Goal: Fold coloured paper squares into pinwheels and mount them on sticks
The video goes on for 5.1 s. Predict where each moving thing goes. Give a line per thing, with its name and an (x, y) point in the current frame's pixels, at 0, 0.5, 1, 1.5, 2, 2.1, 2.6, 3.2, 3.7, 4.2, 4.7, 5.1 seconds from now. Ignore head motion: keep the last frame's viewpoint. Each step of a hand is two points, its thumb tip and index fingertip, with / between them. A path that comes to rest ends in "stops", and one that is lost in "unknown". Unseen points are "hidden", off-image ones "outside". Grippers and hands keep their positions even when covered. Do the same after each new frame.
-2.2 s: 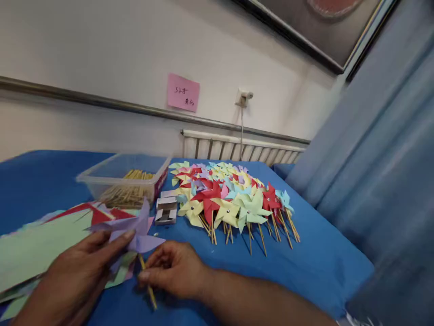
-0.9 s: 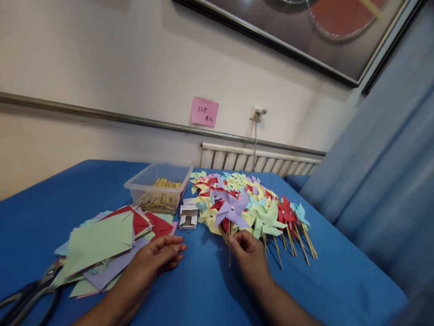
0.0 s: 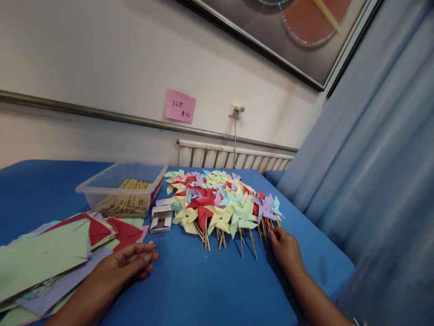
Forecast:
light green paper square: (41, 257) (41, 257) (41, 257) (41, 257) (41, 257) (41, 257) (36, 263) (32, 262) (9, 245) (129, 224) (154, 231) (140, 235)
left hand: (157, 252)/(155, 248) (158, 254)/(156, 250) (156, 293)/(161, 295) (147, 299)/(147, 306) (72, 286)/(69, 261) (56, 290)/(52, 269) (47, 274)/(44, 284) (51, 268)/(29, 296) outside (125, 218)/(118, 215) (135, 227)/(146, 224) (145, 232)/(149, 248)
right hand: (270, 230)/(269, 235) (271, 231)/(271, 236) (177, 249)/(176, 259) (144, 242)/(141, 258) (141, 247)/(138, 265) (140, 249)/(136, 267) (139, 258)/(135, 271) (137, 256)/(132, 269) (135, 262)/(131, 271) (177, 228)/(147, 245) (165, 231)/(164, 226) (154, 240)/(144, 256)

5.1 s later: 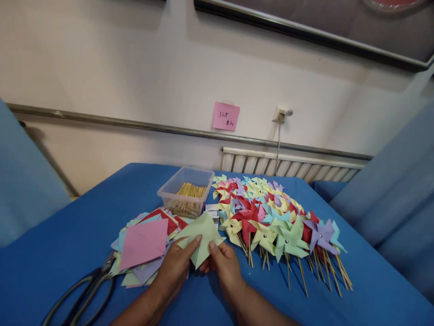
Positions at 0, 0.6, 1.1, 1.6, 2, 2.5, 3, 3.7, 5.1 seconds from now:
light green paper square: (201, 236) (199, 243) (202, 233) (200, 236) (203, 239) (203, 238) (205, 250) (212, 244) (205, 246)
left hand: (205, 235)/(208, 248) (206, 248)/(204, 244) (199, 237)/(203, 233) (200, 236)/(206, 241) (205, 240)/(207, 245) (212, 246)/(208, 257) (207, 254)/(205, 261) (211, 250)/(216, 249) (205, 244)/(205, 240)
right hand: (211, 242)/(202, 252) (212, 251)/(207, 236) (213, 246)/(211, 247) (208, 250)/(210, 246) (211, 245)/(213, 253) (210, 243)/(213, 253) (215, 243)/(216, 238) (215, 243)/(219, 229) (219, 241)/(213, 241)

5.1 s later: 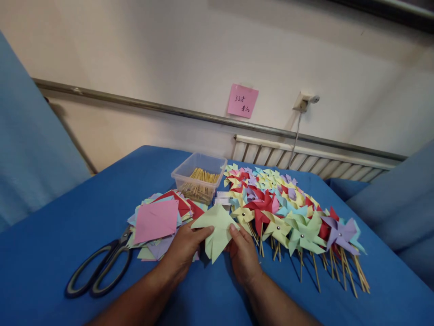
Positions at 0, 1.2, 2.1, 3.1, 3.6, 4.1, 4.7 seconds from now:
light green paper square: (217, 228) (216, 224) (217, 227) (217, 226) (219, 228) (224, 237) (217, 227)
left hand: (218, 227)/(217, 223) (217, 227)/(217, 224) (221, 231)/(218, 229) (224, 232)/(216, 241) (218, 230)/(216, 227) (222, 237)/(219, 230) (215, 222)/(217, 225)
right hand: (231, 225)/(224, 225) (220, 236)/(222, 242) (218, 236)/(226, 243) (219, 233)/(225, 242) (234, 224)/(231, 219) (223, 231)/(220, 224) unknown

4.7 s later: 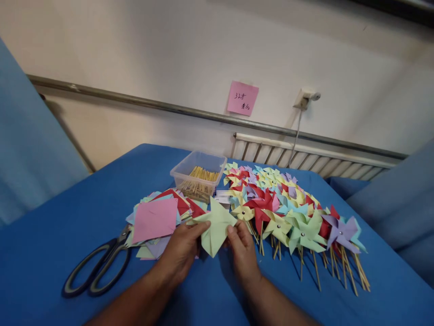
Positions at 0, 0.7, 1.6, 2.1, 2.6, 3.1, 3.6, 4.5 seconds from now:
light green paper square: (216, 225) (217, 225) (219, 226) (221, 233) (220, 249) (224, 233) (221, 233) (215, 228)
left hand: (215, 221)/(217, 224) (219, 224)/(220, 225) (222, 227)/(221, 227) (221, 231)/(216, 224) (222, 243)/(220, 228) (226, 230)/(227, 232) (224, 230)/(220, 227) (218, 227)/(216, 226)

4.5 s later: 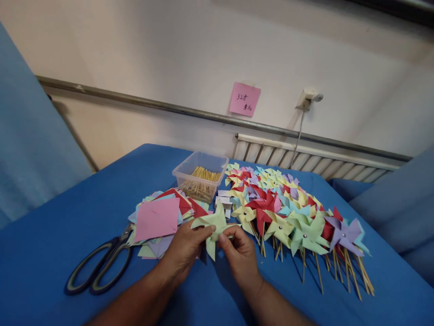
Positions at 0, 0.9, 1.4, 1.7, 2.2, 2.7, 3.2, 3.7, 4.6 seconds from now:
light green paper square: (216, 227) (219, 228) (220, 227) (220, 228) (219, 229) (221, 231) (199, 209) (204, 212) (205, 212)
left hand: (220, 226)/(217, 226) (225, 230)/(220, 229) (226, 230)/(221, 231) (225, 231)/(221, 230) (223, 229)/(220, 230) (223, 235)/(220, 232) (203, 210)/(201, 204) (206, 213)/(205, 206) (208, 213)/(207, 208)
right hand: (221, 235)/(221, 242) (224, 230)/(229, 239) (224, 230)/(229, 238) (224, 230)/(229, 238) (225, 229)/(233, 218) (222, 234)/(231, 217) (225, 230)/(222, 231) (222, 236)/(218, 233) (221, 234)/(218, 237)

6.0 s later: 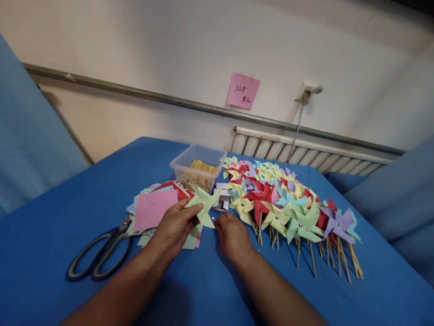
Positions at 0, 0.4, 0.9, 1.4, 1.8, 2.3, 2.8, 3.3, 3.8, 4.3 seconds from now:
light green paper square: (203, 205) (204, 204) (203, 205) (204, 206) (205, 206) (203, 205) (204, 205) (204, 206) (209, 208) (217, 215)
small metal pin: hidden (221, 227) hidden hidden hidden hidden hidden hidden (221, 220) (218, 218)
left hand: (207, 205)/(205, 198) (206, 203)/(206, 198) (206, 204)/(206, 198) (208, 206)/(207, 199) (208, 206)/(208, 200) (207, 205)/(206, 203) (208, 206)/(207, 199) (208, 207)/(205, 203) (208, 210)/(206, 212) (219, 217)/(216, 221)
right hand: (219, 225)/(215, 228) (224, 229)/(222, 224) (225, 228)/(222, 231) (224, 230)/(221, 233) (224, 231)/(221, 231) (225, 221)/(219, 213) (225, 219)/(220, 219) stops

